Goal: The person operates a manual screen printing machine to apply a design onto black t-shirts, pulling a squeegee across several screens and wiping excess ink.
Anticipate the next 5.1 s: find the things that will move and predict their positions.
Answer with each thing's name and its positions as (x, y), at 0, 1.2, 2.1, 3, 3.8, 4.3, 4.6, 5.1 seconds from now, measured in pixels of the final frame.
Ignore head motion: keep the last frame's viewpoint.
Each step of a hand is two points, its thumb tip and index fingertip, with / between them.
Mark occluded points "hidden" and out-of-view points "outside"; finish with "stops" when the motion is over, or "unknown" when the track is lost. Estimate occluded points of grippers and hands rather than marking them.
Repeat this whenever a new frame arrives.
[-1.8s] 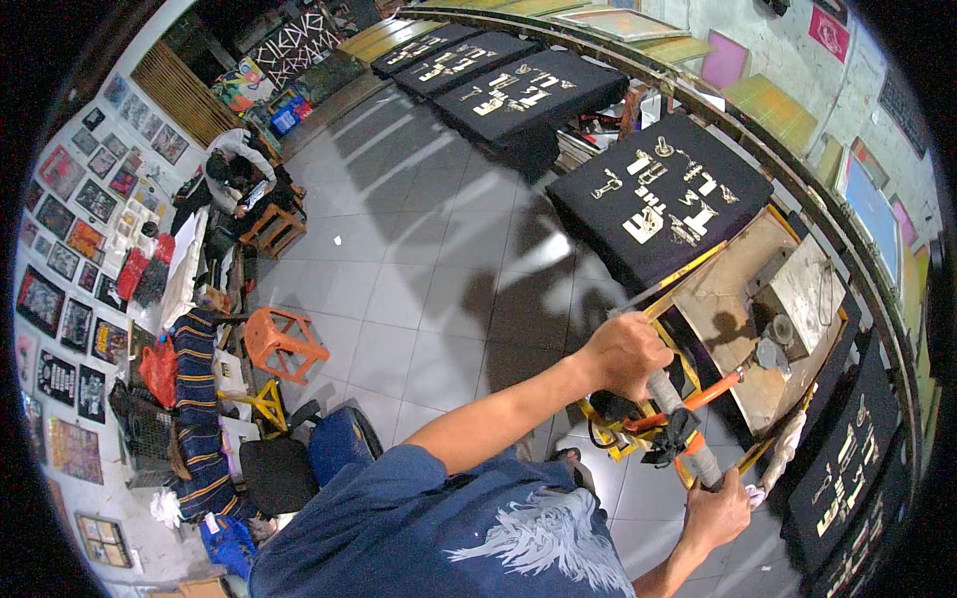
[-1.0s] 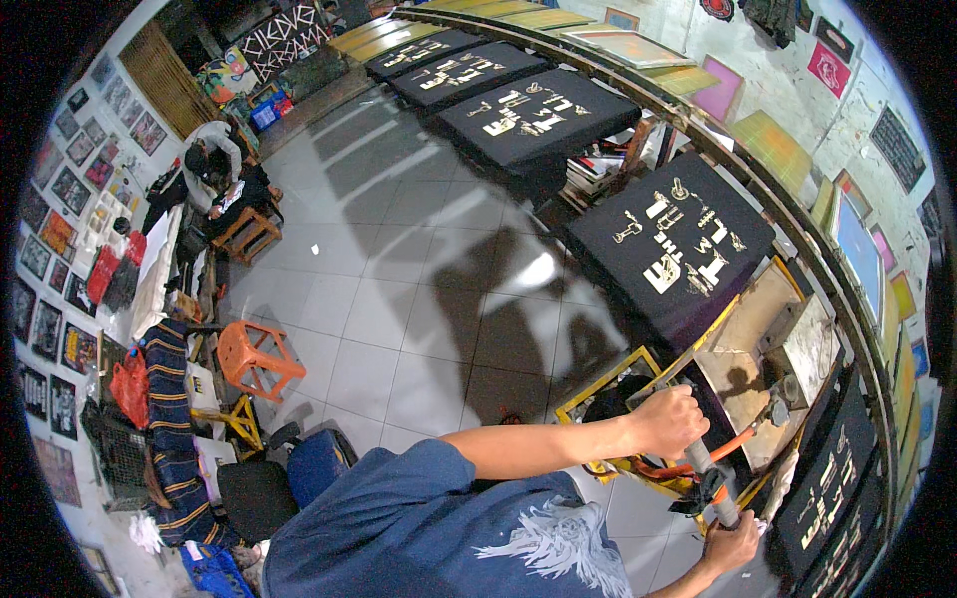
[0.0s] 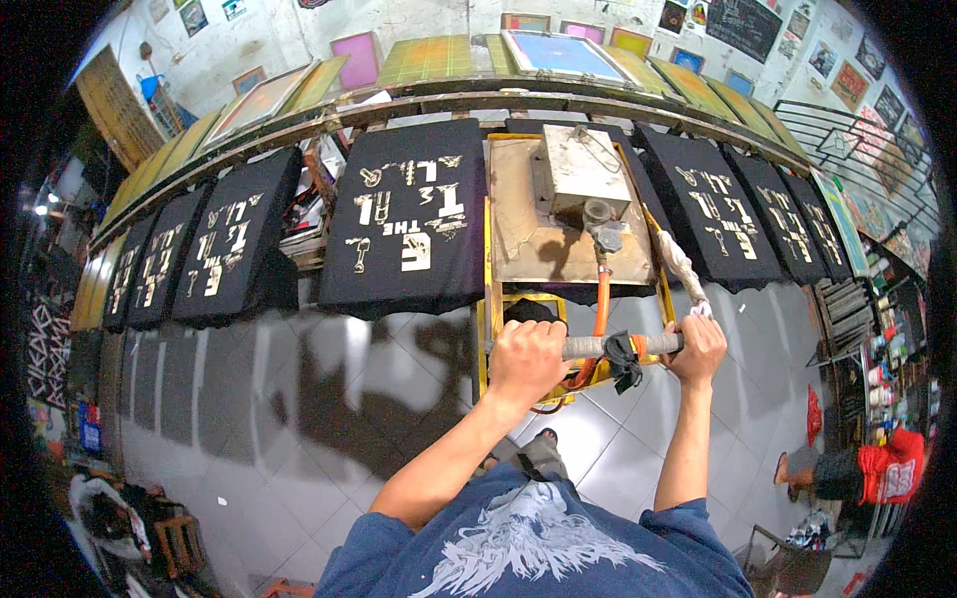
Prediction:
gas flash dryer on yellow cart: (576, 247) (582, 247) (596, 243) (581, 275) (550, 243) (557, 238) stops
left hand: (568, 357)/(554, 344) (564, 353)/(550, 343) (609, 350)/(591, 339) (501, 356)/(486, 345) (444, 228)/(448, 211) (455, 221)/(442, 209) stops
right hand: (673, 328)/(682, 334) (671, 326)/(680, 331) (690, 305)/(703, 307) (623, 403)/(630, 418) (482, 327)/(517, 333) (482, 321)/(511, 334) stops

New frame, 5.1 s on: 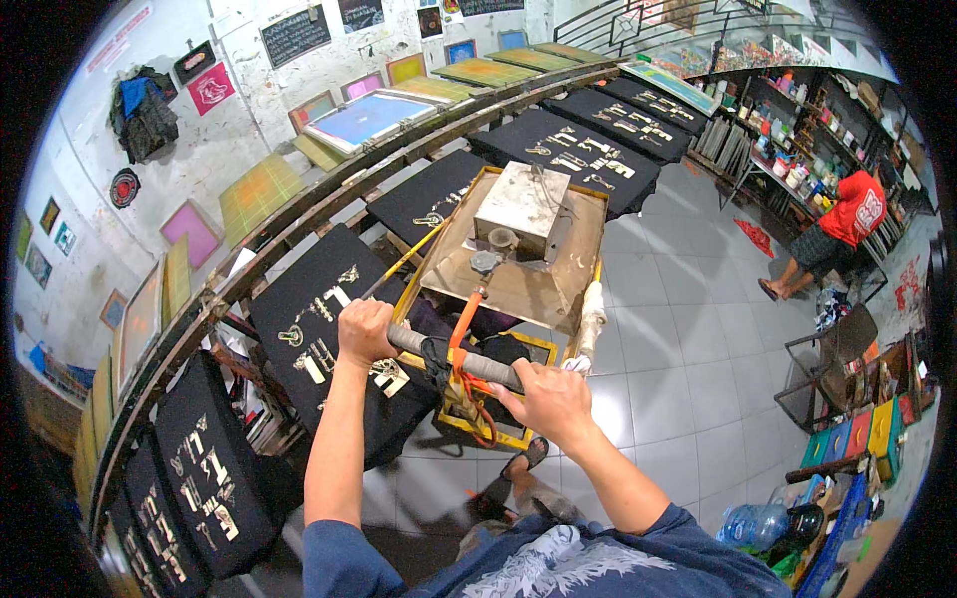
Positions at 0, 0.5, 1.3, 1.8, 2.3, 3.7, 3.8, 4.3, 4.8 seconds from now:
gas flash dryer on yellow cart: (501, 278) (504, 280) (474, 338) (391, 395) (369, 368) (370, 339) (360, 341) (360, 330) (376, 319)
left hand: (403, 321)/(384, 323) (403, 320)/(384, 323) (422, 450)/(409, 461) (452, 509)/(433, 531) (455, 467)/(423, 500) (451, 380)/(398, 386) (451, 378)/(399, 386) (450, 385)/(394, 398) (446, 394)/(392, 410)
right hand: (494, 389)/(525, 379) (495, 387)/(526, 381) (547, 450)/(572, 434) (499, 384)/(515, 371) (464, 340)/(478, 332) (485, 265)/(488, 263) (485, 264)/(493, 266) (481, 268)/(492, 273) (487, 273)/(495, 273)

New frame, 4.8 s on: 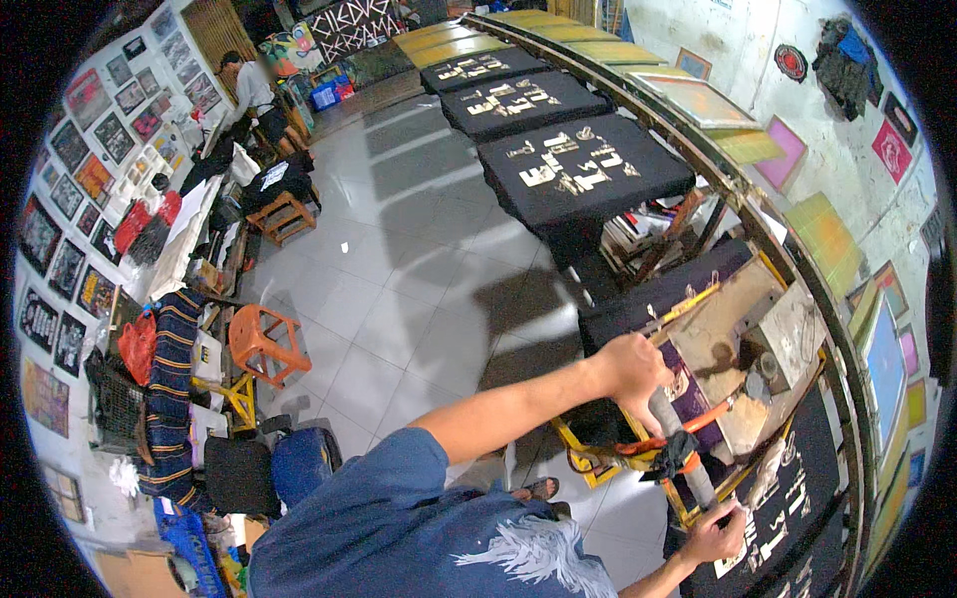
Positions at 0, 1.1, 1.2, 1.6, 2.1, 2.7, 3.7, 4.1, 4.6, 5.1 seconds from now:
gas flash dryer on yellow cart: (733, 386) (746, 393) (743, 395) (745, 396) (736, 410) (740, 407) (742, 413) (740, 409) (742, 417) (743, 422)
left hand: (650, 441)/(649, 383) (661, 463)/(638, 420) (660, 465)/(636, 422) (658, 462)/(637, 419) (657, 507)/(632, 461) (654, 504)/(634, 463) (656, 503)/(636, 462) (657, 505)/(636, 463) (650, 491)/(631, 457) (650, 491)/(632, 455)
right hand: (736, 503)/(732, 509) (745, 507)/(740, 520) (745, 508)/(740, 521) (744, 506)/(740, 519) (747, 533)/(748, 537) (749, 535)/(743, 543) (748, 536)/(748, 536) (748, 535)/(745, 539) (736, 555)/(755, 563) (698, 552)/(716, 566)

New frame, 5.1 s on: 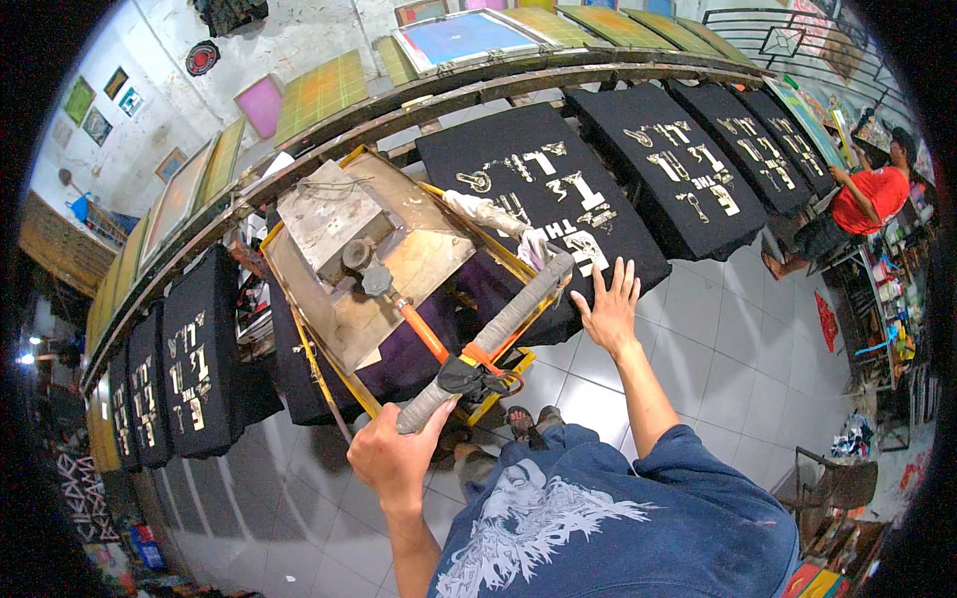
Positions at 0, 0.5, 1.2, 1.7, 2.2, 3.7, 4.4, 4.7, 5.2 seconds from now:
gas flash dryer on yellow cart: (386, 287) (383, 287) (382, 287) (379, 287) (366, 292) (364, 298) (388, 278) (392, 280) (375, 275)
left hand: (447, 405)/(401, 429) (446, 404)/(398, 430) (446, 404)/(399, 429) (449, 406)/(400, 430) (460, 403)/(410, 423) (455, 378)/(411, 397) (433, 388)/(388, 406) (424, 385)/(379, 403) (437, 386)/(391, 402)
right hand: (575, 293)/(600, 265) (577, 287)/(600, 263) (580, 279)/(607, 257) (572, 278)/(595, 247) (584, 265)/(589, 236) (496, 263)/(521, 274) (470, 289)/(498, 293) (465, 289)/(489, 292) (477, 281)/(502, 287)

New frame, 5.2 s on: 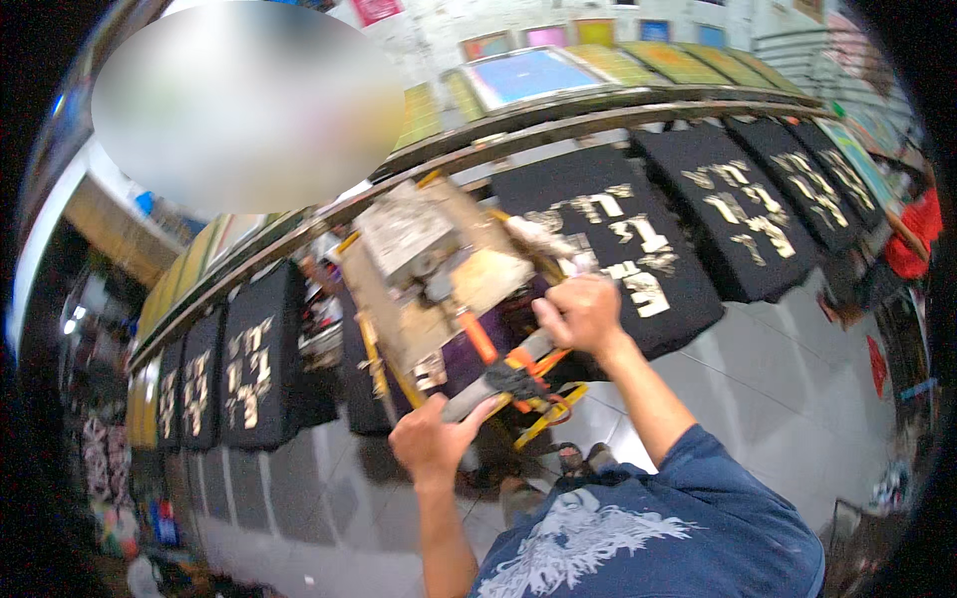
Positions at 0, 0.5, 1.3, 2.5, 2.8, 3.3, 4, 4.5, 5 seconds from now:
gas flash dryer on yellow cart: (443, 292) (431, 303) (431, 302) (386, 361) (374, 347) (348, 351) (342, 355) (328, 364) (320, 372)
left hand: (491, 404)/(443, 414) (500, 402)/(450, 411) (499, 402)/(447, 411) (447, 505)/(408, 514) (397, 498)/(358, 498) (332, 488)/(293, 480) (359, 492)/(318, 492) (366, 483)/(333, 482) (371, 481)/(344, 473)
right hand: (538, 304)/(562, 312) (547, 297)/(568, 309) (547, 296)/(568, 308) (482, 415)/(516, 409) (433, 423)/(465, 428) (347, 470)/(387, 464) (387, 461)/(424, 460) (366, 406)/(350, 378) (362, 367)/(357, 356)

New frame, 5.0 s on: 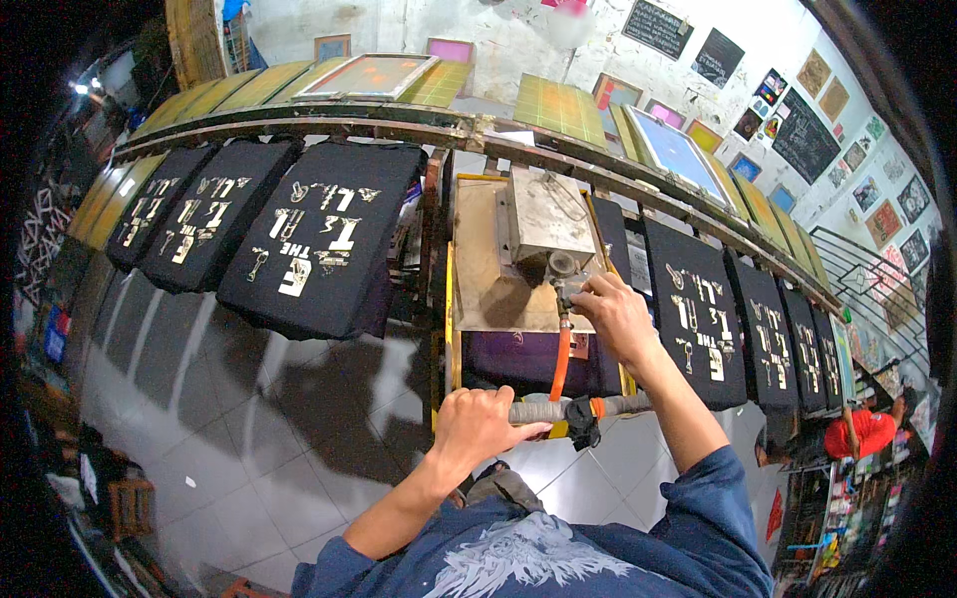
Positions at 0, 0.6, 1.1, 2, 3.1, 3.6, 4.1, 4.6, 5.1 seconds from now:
gas flash dryer on yellow cart: (531, 292) (544, 300) (556, 290) (589, 281) (611, 291) (615, 278) (616, 279) (604, 274) (595, 275)
left hand: (549, 430)/(497, 412) (544, 426)/(490, 413) (574, 416)/(526, 401) (608, 382)/(565, 380) (573, 377)/(540, 374) (583, 383)/(551, 385) (585, 384)/(553, 385) (598, 390)/(566, 386) (607, 389)/(573, 393)
right hand: (581, 311)/(578, 300) (618, 372)/(630, 366) (650, 362)/(658, 373) (664, 320)/(666, 329) (645, 335)/(657, 329) (657, 331)/(663, 338) (664, 333)/(670, 341) (669, 334)/(672, 339) (676, 330)/(678, 341)

